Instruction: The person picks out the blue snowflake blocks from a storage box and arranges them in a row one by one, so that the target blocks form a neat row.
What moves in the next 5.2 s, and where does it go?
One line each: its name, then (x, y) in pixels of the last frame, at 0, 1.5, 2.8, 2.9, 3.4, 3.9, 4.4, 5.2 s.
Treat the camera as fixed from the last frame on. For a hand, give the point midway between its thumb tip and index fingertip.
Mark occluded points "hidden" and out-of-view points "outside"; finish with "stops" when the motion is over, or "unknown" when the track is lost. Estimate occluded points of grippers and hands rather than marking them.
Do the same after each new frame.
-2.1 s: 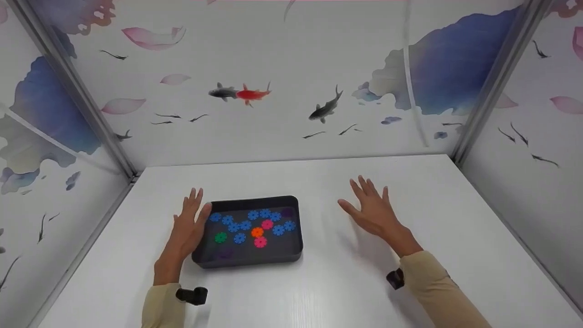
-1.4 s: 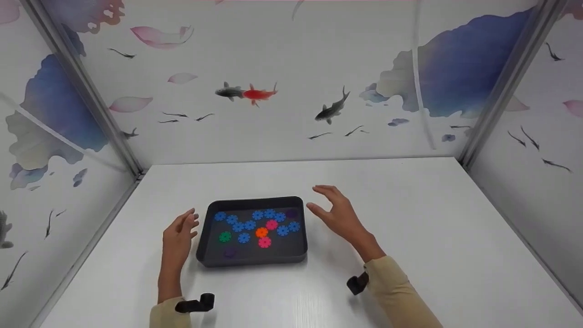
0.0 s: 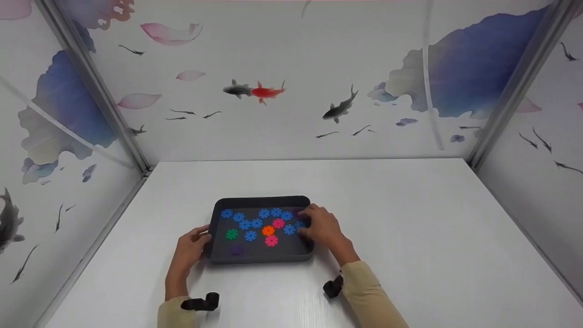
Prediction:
blue snowflake block: (300, 225) (299, 227) (299, 219) (301, 216) (320, 206) (329, 207) (332, 210) (330, 212)
right hand: (303, 223) (304, 229) (303, 220) (305, 218) (324, 208) (334, 209) stops

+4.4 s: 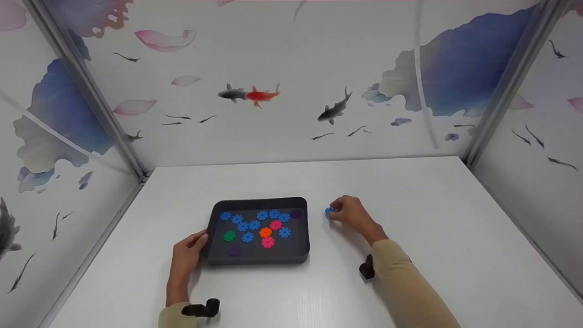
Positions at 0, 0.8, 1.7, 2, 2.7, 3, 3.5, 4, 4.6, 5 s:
right hand: (333, 212) (330, 214) (296, 218) (289, 224) (287, 232) (288, 234) (289, 235) (290, 233) (288, 232) (290, 224)

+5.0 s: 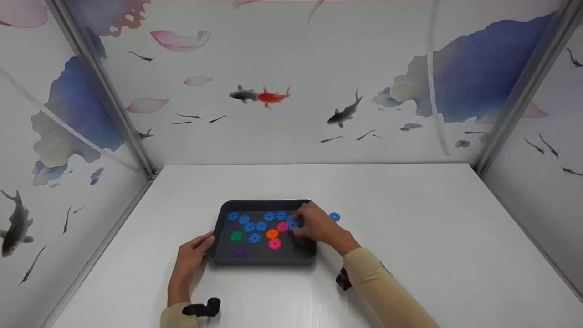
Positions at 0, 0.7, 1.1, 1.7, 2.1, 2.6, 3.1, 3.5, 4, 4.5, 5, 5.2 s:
blue snowflake block: (293, 225) (324, 211) (339, 212) (346, 217) stops
right hand: (297, 226) (329, 215) (343, 216) (350, 219) (349, 218) (324, 208) (302, 214) (296, 218) (295, 221) stops

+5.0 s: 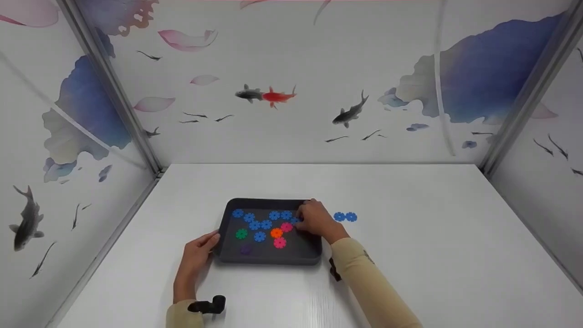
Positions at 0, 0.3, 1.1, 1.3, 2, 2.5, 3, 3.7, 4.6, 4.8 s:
blue snowflake block: (295, 220) (296, 219) (295, 212) (298, 209) (344, 202) (364, 212) (364, 216) stops
right hand: (301, 222) (302, 223) (300, 214) (304, 210) (347, 206) (367, 215) (368, 218) (354, 204) (298, 199) (296, 196)

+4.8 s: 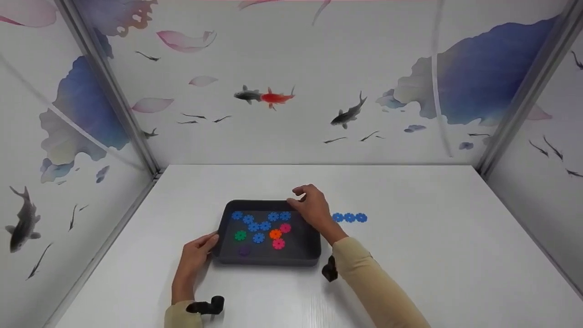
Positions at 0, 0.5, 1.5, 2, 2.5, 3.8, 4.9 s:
blue snowflake block: (285, 216) (285, 216) (285, 216) (285, 216) (285, 216) (284, 215) (318, 202)
right hand: (294, 197) (290, 204) (290, 214) (289, 216) (290, 217) (288, 217) (322, 203)

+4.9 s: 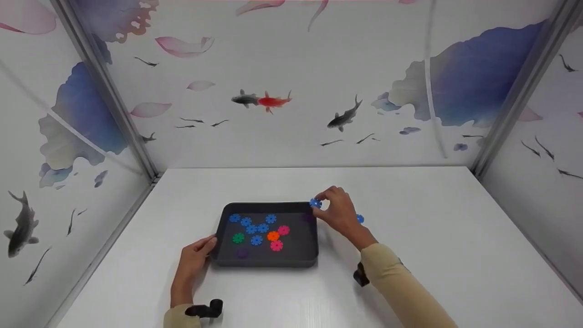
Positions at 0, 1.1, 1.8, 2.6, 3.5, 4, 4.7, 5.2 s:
blue snowflake block: (315, 203) (374, 218) (370, 218) hidden (370, 218) stops
right hand: (319, 205) (374, 219) (372, 220) (337, 199) (277, 223) (263, 231) (260, 238) (260, 239)

